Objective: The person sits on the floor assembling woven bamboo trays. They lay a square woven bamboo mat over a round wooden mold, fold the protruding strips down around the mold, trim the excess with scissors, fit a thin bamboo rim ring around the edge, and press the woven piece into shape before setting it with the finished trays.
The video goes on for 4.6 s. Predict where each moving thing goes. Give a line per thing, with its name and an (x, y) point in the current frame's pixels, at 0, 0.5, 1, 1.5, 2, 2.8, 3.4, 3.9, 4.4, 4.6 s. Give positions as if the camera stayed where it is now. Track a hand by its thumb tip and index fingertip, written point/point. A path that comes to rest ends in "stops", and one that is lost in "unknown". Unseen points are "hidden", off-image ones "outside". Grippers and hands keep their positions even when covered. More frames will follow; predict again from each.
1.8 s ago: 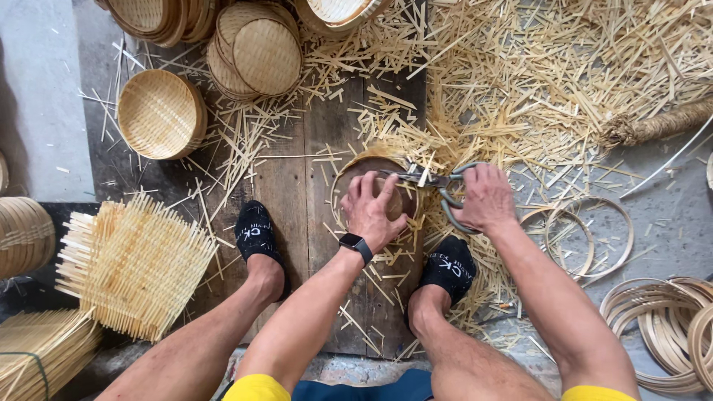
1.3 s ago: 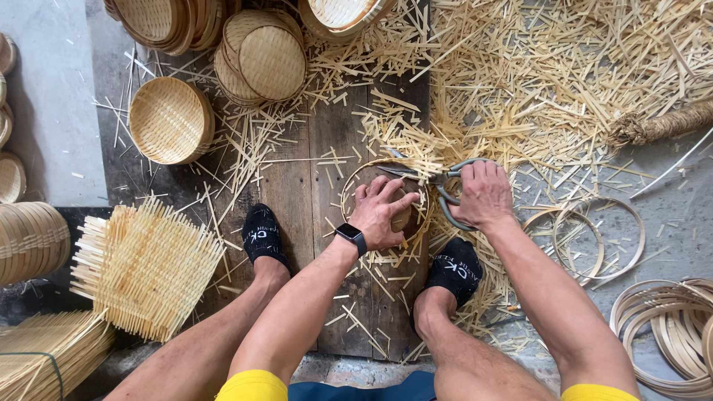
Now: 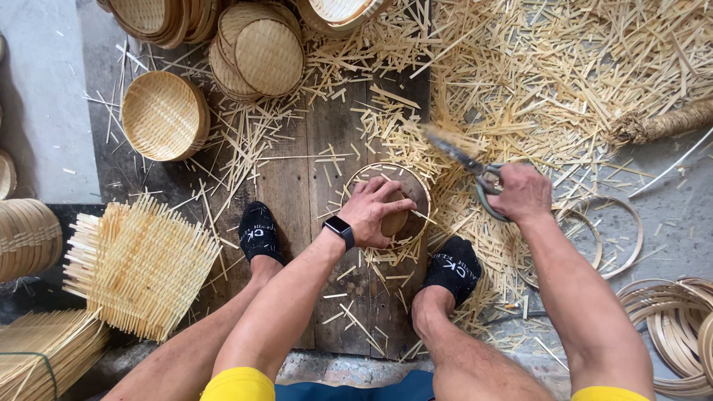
large metal scissors: (477, 168) (496, 157) stops
round wooden mold: (387, 208) (387, 214) (387, 214) (389, 214) (388, 205) (407, 208) (464, 214) (453, 218) (449, 222) (452, 228)
round woven bamboo tray: (385, 206) (389, 208) (389, 209) (389, 212) (389, 204) (394, 195) (352, 191) (339, 180) (172, 109) (160, 112)
left hand: (384, 244)/(414, 205) (385, 169)/(377, 163) (385, 168)/(378, 165) (353, 205)/(346, 203) (373, 232)/(374, 232) (366, 196)/(370, 180) (324, 168)/(312, 163) (364, 221)/(367, 206) (207, 149)/(213, 138) (198, 153)/(202, 135)
right hand: (487, 185)/(506, 185) (429, 203)/(432, 198) (424, 200)/(429, 198) (426, 223)/(428, 223) (423, 222)/(425, 225) (387, 221)/(421, 191) (495, 220)/(471, 195) (492, 225)/(467, 205) (501, 222)/(477, 201) (505, 228)/(481, 212)

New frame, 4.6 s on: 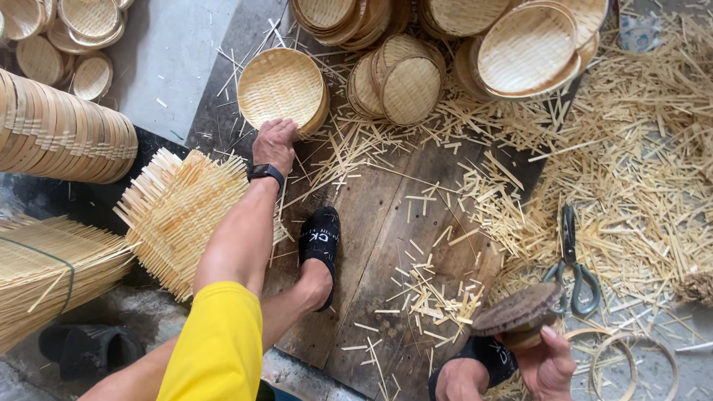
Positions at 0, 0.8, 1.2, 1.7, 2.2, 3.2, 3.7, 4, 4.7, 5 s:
round wooden mold: (518, 313) (470, 245) (468, 252) (463, 262) hidden hidden hidden hidden hidden hidden
square woven bamboo mat: (195, 223) (195, 223) (207, 211) (410, 215) (461, 249) stops
thin bamboo rim ring: (635, 375) (635, 375) (635, 375) (635, 375) (635, 375) (635, 375) (635, 375) (643, 326) (488, 291) (486, 296)
left hand: (287, 137)/(298, 123) (293, 191)/(260, 134) (254, 244)/(242, 223) (388, 250)/(401, 238) (419, 241)/(402, 204) (416, 277)/(451, 250) (412, 280)/(445, 249) (452, 275)/(460, 227) (447, 215)/(458, 238) (440, 227)/(432, 252)
right hand: (550, 330)/(526, 303) (485, 268)/(484, 238) (511, 273)/(491, 267) (492, 270)/(481, 281) (484, 265)/(489, 255) (479, 263)/(486, 256) (563, 345)/(585, 351) (591, 355)/(592, 350) (565, 280)/(540, 288) (564, 277)/(556, 304)

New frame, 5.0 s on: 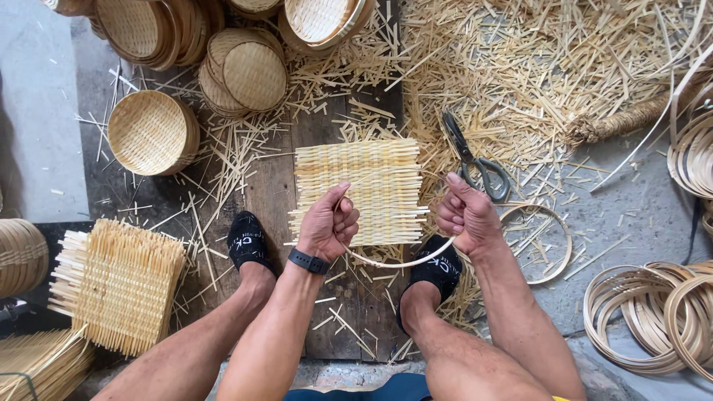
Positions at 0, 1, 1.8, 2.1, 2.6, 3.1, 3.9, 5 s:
thin bamboo rim ring: (398, 223) (387, 228) (372, 189) (367, 191) (366, 192) (365, 191) (356, 195) (358, 200)
left hand: (340, 183)/(340, 208) (331, 187)/(335, 211) (327, 185)/(323, 182) (327, 188)/(322, 182) (325, 190)/(319, 183) (326, 190)/(320, 184) (320, 190)/(312, 183) (352, 153)/(353, 151)
right hand: (454, 174)/(459, 201) (449, 181)/(444, 202) (421, 174)/(423, 169) (411, 181)/(412, 176) (408, 183)/(412, 180) (406, 182)/(408, 176) (393, 179)/(398, 174) (365, 156)/(365, 156)

